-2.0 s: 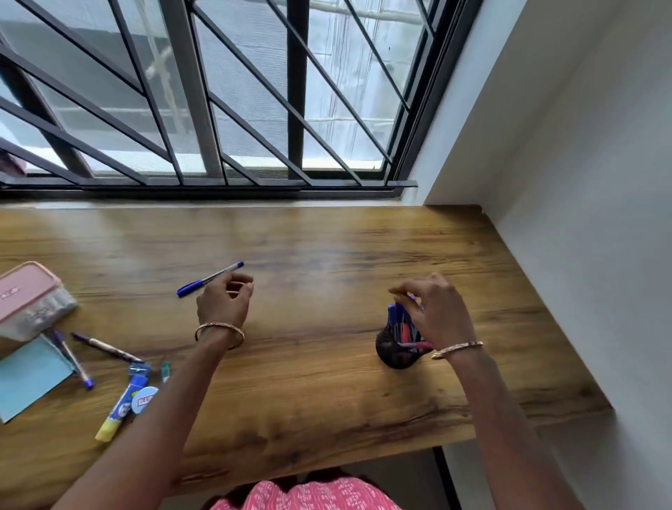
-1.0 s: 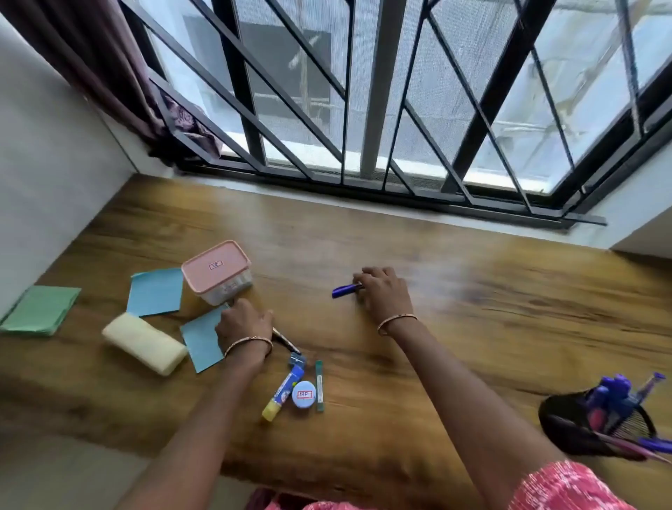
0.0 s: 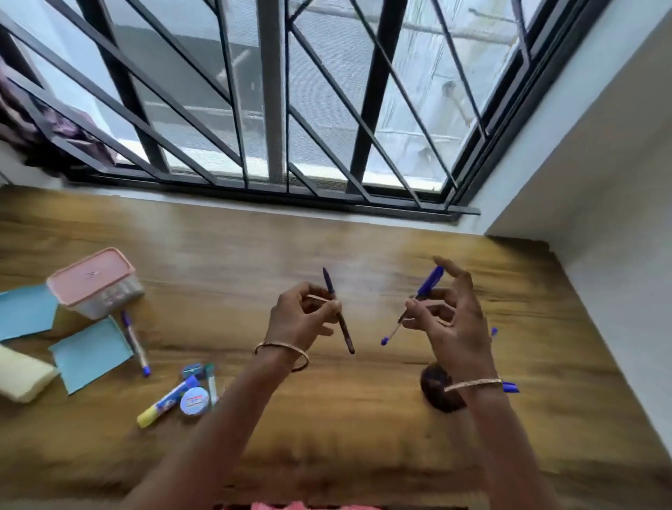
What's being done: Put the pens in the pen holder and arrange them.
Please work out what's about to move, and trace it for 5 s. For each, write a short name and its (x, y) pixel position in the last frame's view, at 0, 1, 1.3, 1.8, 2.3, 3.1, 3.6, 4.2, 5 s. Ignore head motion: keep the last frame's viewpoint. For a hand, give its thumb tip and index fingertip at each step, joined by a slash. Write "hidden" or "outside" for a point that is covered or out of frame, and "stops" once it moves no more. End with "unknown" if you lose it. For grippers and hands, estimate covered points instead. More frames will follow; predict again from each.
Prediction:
blue and white pen: (135, 343) (135, 343) (135, 343) (135, 343) (144, 327) (339, 335) (516, 373) hidden hidden
black mesh pen holder: (443, 386) (443, 386) (443, 386) (443, 386) (443, 386) (443, 386) (443, 386) (458, 385) (583, 394)
left hand: (341, 307)/(334, 302) (470, 378)/(443, 373) (388, 350)/(369, 363) (152, 356)/(153, 359) (152, 337)/(136, 339) (279, 351)/(275, 354) (379, 384)/(377, 386) (466, 420)/(443, 353) (604, 422)/(579, 368)
right hand: (412, 305)/(442, 259) (494, 355)/(493, 339) (463, 339)/(459, 328) (241, 360)/(234, 358) (201, 356)/(193, 355) (338, 318)/(348, 307) (520, 357)/(522, 357) (489, 367)/(506, 356) outside/(629, 402)

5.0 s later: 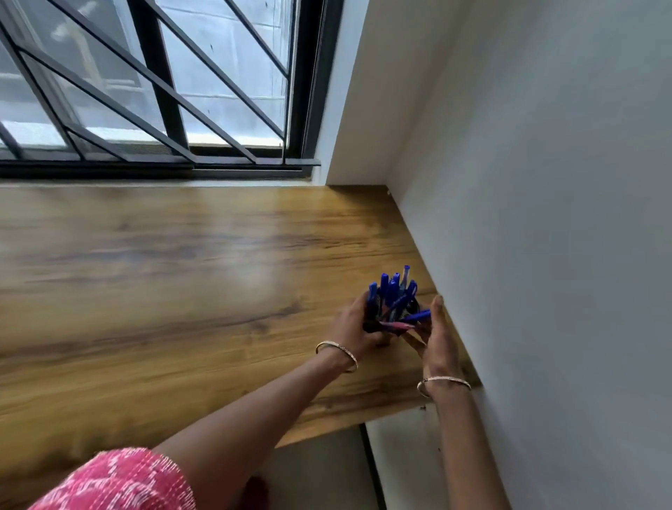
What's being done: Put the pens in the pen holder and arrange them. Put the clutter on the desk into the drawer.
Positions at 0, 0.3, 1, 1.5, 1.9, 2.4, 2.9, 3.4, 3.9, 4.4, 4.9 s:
left hand: (396, 336)/(380, 293) (395, 333)/(380, 290) (232, 395)/(238, 391) outside outside outside outside outside outside outside outside
right hand: (435, 295)/(408, 313) (436, 296)/(410, 314) (280, 398)/(265, 395) outside outside outside outside outside unknown

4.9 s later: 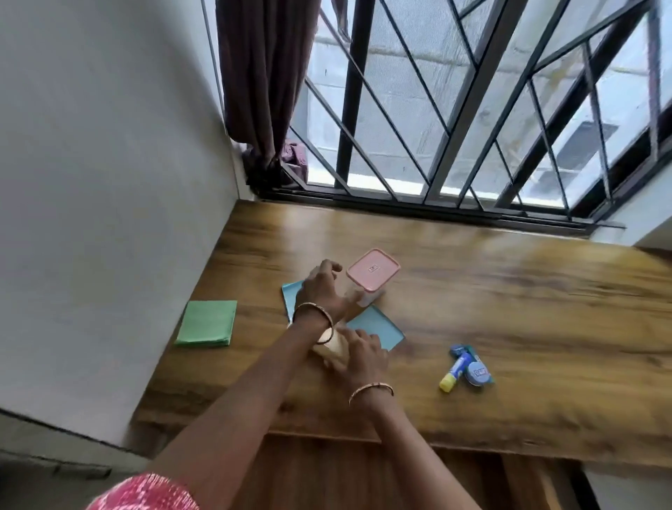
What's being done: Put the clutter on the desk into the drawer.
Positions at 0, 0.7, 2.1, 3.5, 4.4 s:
clear box with pink lid: (371, 277) (365, 295) (421, 475) hidden hidden
cream pencil case: (332, 347) (448, 413) (497, 467) (503, 457) (503, 457)
small round blue jar: (478, 373) (478, 373) (478, 373) (478, 373) (494, 383)
left hand: (363, 292)/(339, 273) (386, 307)/(353, 279) outside/(419, 461) (442, 469)/(421, 466) (460, 382)/(443, 373)
right hand: (327, 360)/(337, 328) (436, 448)/(459, 419) outside/(486, 498) (506, 499)/(496, 488) (482, 393)/(497, 378)

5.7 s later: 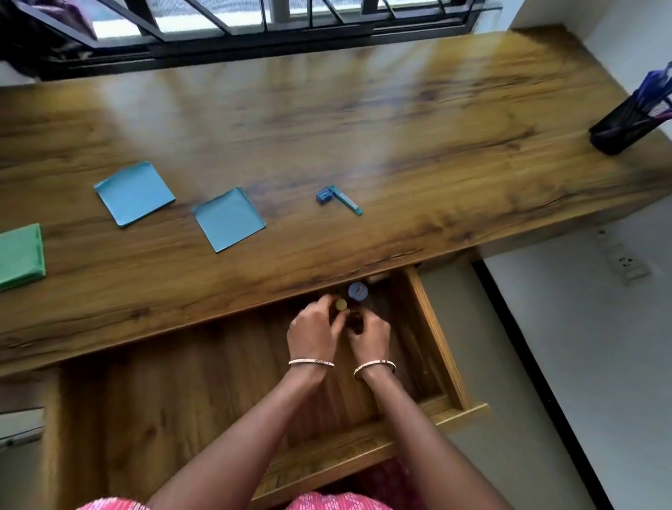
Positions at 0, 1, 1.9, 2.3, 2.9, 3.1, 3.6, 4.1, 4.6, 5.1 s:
blue and yellow glue stick: (340, 305) (340, 288) (340, 288) (340, 288) (340, 288) (340, 288) (340, 288) (340, 288) hidden hidden
small blue sharpener: (324, 195) (324, 195) (324, 194) (328, 199) (360, 316) (359, 310) hidden hidden hidden hidden
slim teal lead case: (346, 200) (346, 200) (345, 197) (379, 229) (388, 304) (388, 299) (395, 298) stops
left hand: (346, 307)/(336, 299) (324, 320)/(328, 306) (328, 205)/(317, 188) (331, 205)/(321, 199) (365, 319)/(350, 312) (365, 313)/(352, 309) (372, 307)/(360, 303) (376, 303)/(374, 295) (285, 290)/(286, 285) (132, 198)/(112, 221)
right hand: (347, 325)/(348, 315) (346, 303)/(351, 286) (353, 208)/(359, 206) (387, 245)/(391, 242) (387, 331)/(389, 326) (396, 330)/(390, 326) (389, 328)/(388, 324) (383, 326)/(389, 313) (317, 279)/(313, 272) (220, 224)/(251, 204)

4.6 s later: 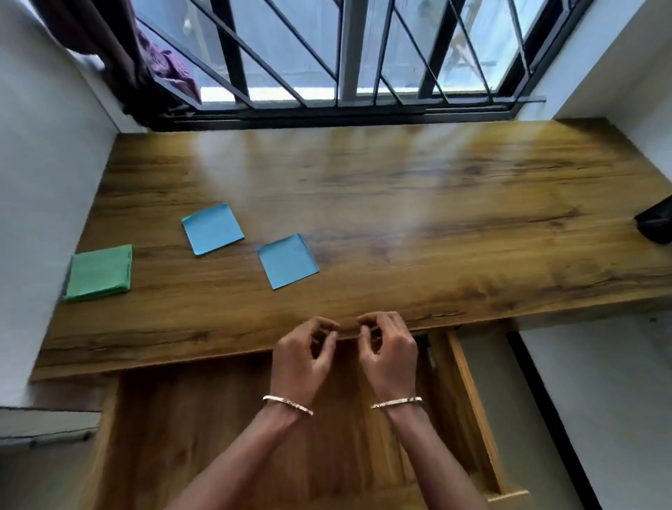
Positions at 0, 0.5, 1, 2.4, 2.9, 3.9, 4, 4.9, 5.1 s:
blue sticky note pad: (288, 261) (283, 261) (289, 258) (326, 282) (393, 378) (408, 387) (410, 386) (416, 390) (416, 390)
blue sticky note pad: (213, 228) (212, 228) (215, 225) (322, 284) (393, 380) (407, 388) (408, 387) (418, 383) (418, 383)
left hand: (333, 334)/(335, 329) (212, 233)/(190, 250) (219, 230)/(189, 238) (296, 281)/(289, 270) (373, 368)/(378, 380) (398, 391)/(387, 391) (401, 387)/(389, 389) (262, 348)/(263, 354) (150, 336)/(148, 335)
right hand: (363, 328)/(360, 320) (280, 265)/(308, 250) (288, 261)/(300, 256) (323, 292)/(340, 263) (418, 374)/(419, 355) (427, 405)/(431, 383) (427, 402)/(432, 382) (320, 353)/(314, 349) (239, 335)/(233, 331)

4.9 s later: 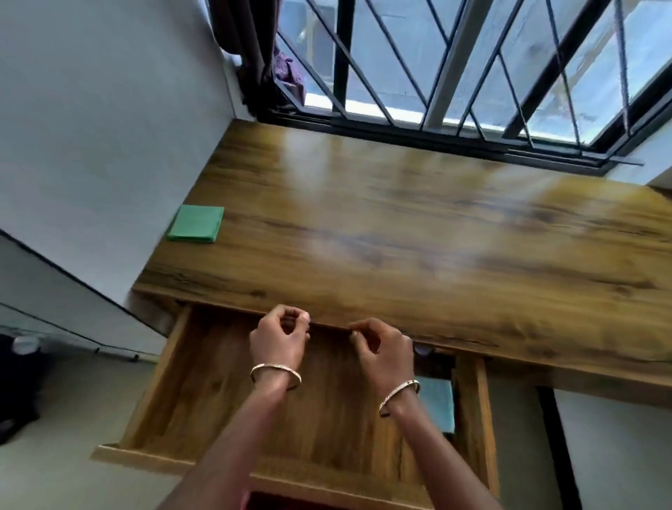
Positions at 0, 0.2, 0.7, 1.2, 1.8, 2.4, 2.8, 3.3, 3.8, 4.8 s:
wooden desk drawer: (310, 415) (310, 415) (310, 415) (310, 415) (310, 415) (310, 415) (310, 415) (310, 415) (310, 415) (314, 386)
green sticky note pad: (195, 223) (195, 223) (195, 223) (207, 225) (304, 302) (437, 408) (440, 405) (444, 402) (438, 421) (438, 421)
left hand: (308, 315)/(308, 320) (227, 279)/(225, 278) (176, 235)/(168, 221) (182, 234)/(183, 230) (290, 310)/(290, 309) (409, 407)/(407, 404) (409, 411)/(407, 407) (409, 403)/(403, 402) (355, 450)/(355, 463) (307, 438)/(311, 416)
right hand: (354, 335)/(350, 330) (293, 299)/(289, 294) (225, 239)/(227, 236) (217, 227)/(224, 232) (328, 327)/(334, 313) (453, 435)/(453, 423) (441, 432)/(451, 418) (435, 428)/(444, 419) (403, 487)/(401, 494) (369, 455)/(381, 428)

